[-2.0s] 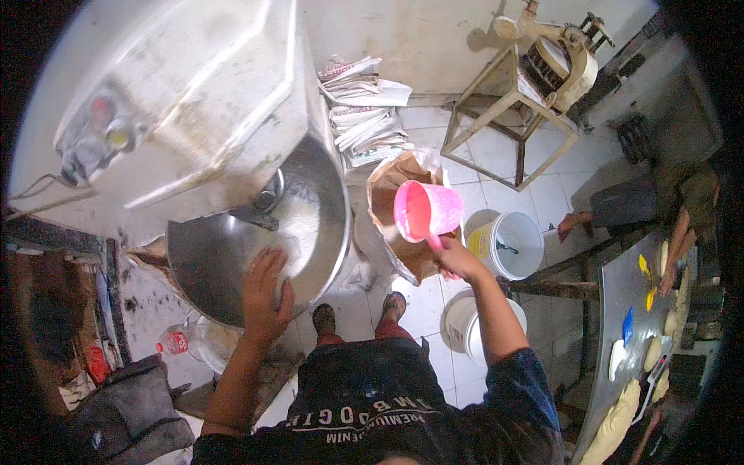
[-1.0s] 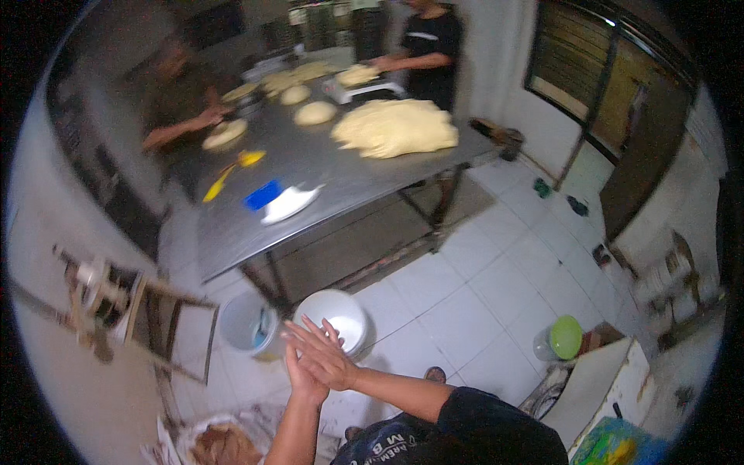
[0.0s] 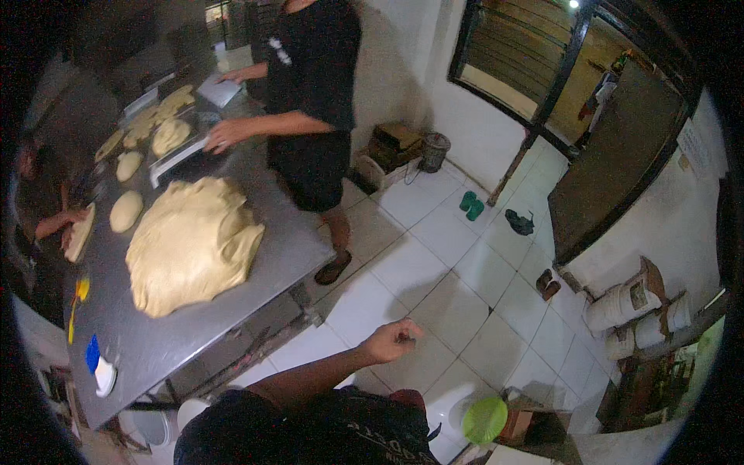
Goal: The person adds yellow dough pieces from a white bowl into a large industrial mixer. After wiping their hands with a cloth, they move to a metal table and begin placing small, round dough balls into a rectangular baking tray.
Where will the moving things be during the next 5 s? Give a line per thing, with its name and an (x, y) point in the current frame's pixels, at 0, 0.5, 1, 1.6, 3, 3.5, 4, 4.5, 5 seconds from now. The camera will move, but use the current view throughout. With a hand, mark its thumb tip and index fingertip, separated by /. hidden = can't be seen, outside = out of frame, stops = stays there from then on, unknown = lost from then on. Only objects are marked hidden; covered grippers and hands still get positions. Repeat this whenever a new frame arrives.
large white plastic bowl: hidden hidden hidden hidden (371, 26) (348, 16) (358, 35) (341, 37) (377, 51)
lump of yellow dough: hidden hidden hidden hidden hidden hidden (357, 33) (336, 38) (373, 52)
left hand: (413, 345)/(416, 337) (420, 209)/(418, 215) (359, 129)/(358, 141) (314, 81)/(313, 87) (294, 67)/(296, 72) (340, 64)/(341, 69) (363, 53)/(361, 58) (342, 54)/(339, 61) (378, 75)/(372, 84)
right hand: (494, 420)/(497, 420) (530, 316)/(530, 317) (436, 191)/(437, 189) (354, 108)/(350, 104) (379, 13)/(385, 17) outside/(354, 4) (356, 17)/(352, 16) (331, 17)/(325, 18) (364, 22)/(356, 25)

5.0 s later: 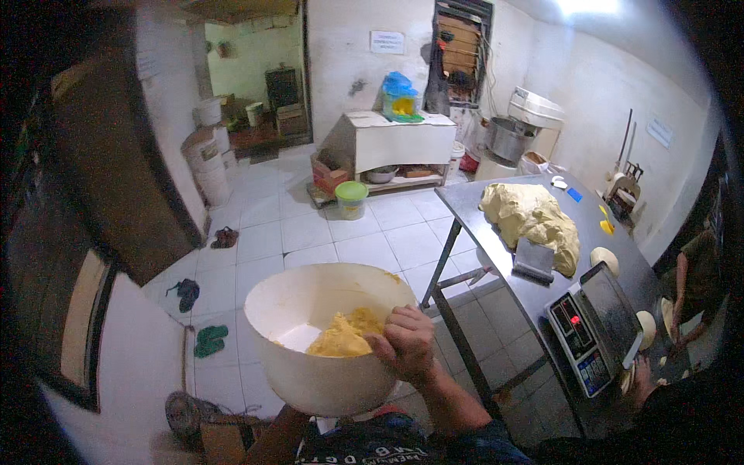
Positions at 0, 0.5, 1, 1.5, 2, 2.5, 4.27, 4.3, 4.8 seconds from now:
large white plastic bowl: (330, 337) (357, 205) (387, 147) (442, 123) (460, 102) (450, 115) hidden hidden hidden
lump of yellow dough: (346, 335) (370, 212) (395, 154) (450, 133) (469, 111) (453, 122) hidden hidden hidden
left hand: (322, 356)/(340, 357) (319, 240)/(338, 245) (358, 153)/(360, 165) (426, 121)/(428, 137) (442, 113)/(446, 116) (436, 116)/(436, 119) (431, 52)/(430, 47) stops
right hand: (364, 335)/(390, 343) (370, 171)/(386, 177) (396, 129)/(404, 134) (446, 114)/(453, 113) (475, 94)/(482, 92) (465, 116)/(465, 118) (491, 46)/(492, 46) (491, 46)/(492, 46) (494, 30)/(495, 31)

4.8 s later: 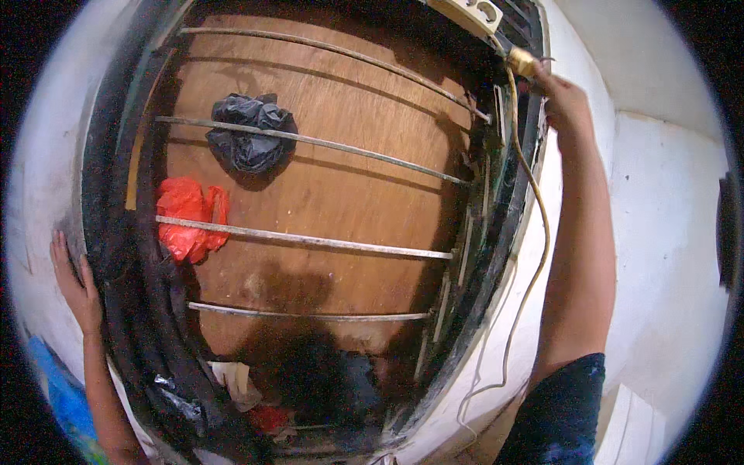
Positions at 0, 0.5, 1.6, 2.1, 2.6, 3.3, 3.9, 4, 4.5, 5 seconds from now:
electrical plug with cord: (522, 62) (506, 13) hidden hidden hidden hidden hidden hidden hidden hidden
right hand: (535, 60)/(534, 78) (509, 9)/(523, 8) unknown

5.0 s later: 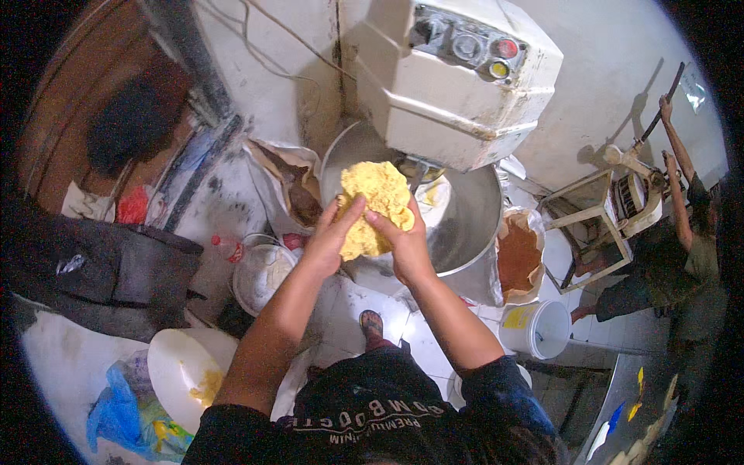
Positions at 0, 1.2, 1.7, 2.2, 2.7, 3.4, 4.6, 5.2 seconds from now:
lump of yellow dough: (374, 206) (390, 219) (397, 224) hidden hidden hidden hidden hidden
lump of yellow dough: (208, 388) (208, 388) (208, 388) (208, 388) (208, 388) (208, 388) (220, 386) (188, 375)
left hand: (358, 200)/(360, 196) (378, 187)/(370, 198) (427, 192)/(425, 205) (398, 188)/(416, 200) (425, 213)/(414, 201) (167, 390)/(155, 387) (179, 389)/(163, 377) (172, 386)/(158, 374)
right hand: (371, 216)/(384, 188) (408, 202)/(417, 202) (415, 202)/(400, 208) (424, 200)/(423, 195) (430, 213)/(431, 207) (212, 322)/(204, 309) (256, 390)/(233, 387) (189, 367)/(192, 354)

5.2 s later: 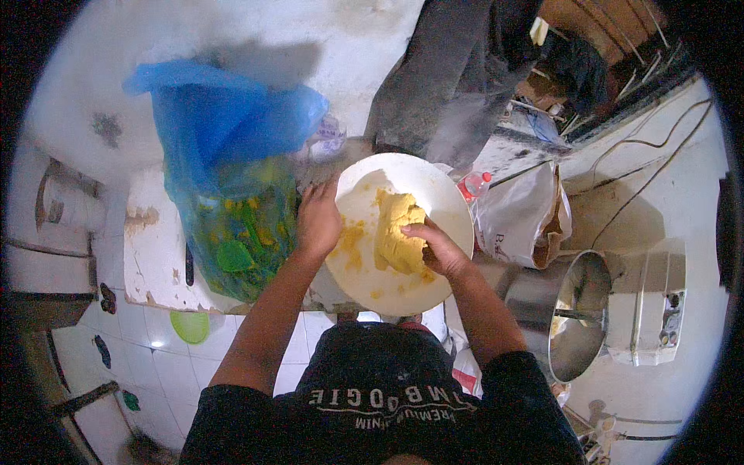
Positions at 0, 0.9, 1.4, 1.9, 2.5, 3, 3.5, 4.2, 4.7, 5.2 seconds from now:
large white plastic bowl: (398, 234) (366, 236) (366, 236) (366, 236) (366, 236) (366, 236) (366, 236) (366, 236) (366, 236) (376, 236)
lump of yellow dough: (401, 234) (576, 262) (595, 323) (567, 319) (563, 320) (568, 335) (568, 335) (568, 335) hidden hidden
small clump of yellow dough scraps: hidden hidden hidden hidden hidden hidden hidden hidden (431, 279) (346, 244)
left hand: (331, 200)/(335, 174) (553, 232)/(547, 187) (597, 320)/(588, 307) (567, 303)/(559, 293) (558, 311)/(555, 298) (561, 282)/(552, 296) (574, 320)/(556, 318) (563, 321)/(556, 326) (520, 284)/(517, 268) (314, 261)/(303, 249)
right hand: (407, 228)/(399, 215) (551, 246)/(538, 205) (580, 321)/(594, 312) (569, 328)/(564, 326) (556, 319)/(551, 321) (560, 326)/(553, 325) (566, 324)/(558, 314) (582, 338)/(575, 330) (548, 330)/(556, 319) (442, 275)/(443, 254)

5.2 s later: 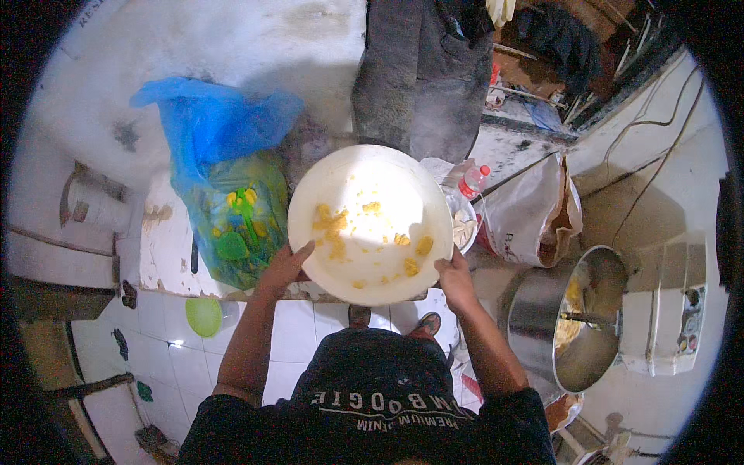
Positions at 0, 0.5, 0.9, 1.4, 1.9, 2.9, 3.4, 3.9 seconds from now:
large white plastic bowl: (370, 224) (382, 219) (391, 222) (400, 227) (397, 226) (402, 224) (498, 234) (513, 246)
small clump of yellow dough scraps: (331, 227) (323, 214) (335, 243) (363, 248) (360, 251) (364, 243) (543, 274) (579, 341)
left hand: (310, 248)/(303, 239) (305, 269)/(296, 228) (315, 267)/(303, 218) (325, 268)/(313, 222) (333, 280)/(312, 231) (342, 285)/(318, 240) (436, 284)/(425, 248) (457, 289)/(445, 257)
right hand: (435, 260)/(438, 240) (394, 235)/(397, 202) (340, 221)/(342, 208) (396, 238)/(406, 215) (375, 238)/(388, 232) (362, 228)/(363, 223) (524, 247)/(515, 238) (582, 337)/(584, 339)

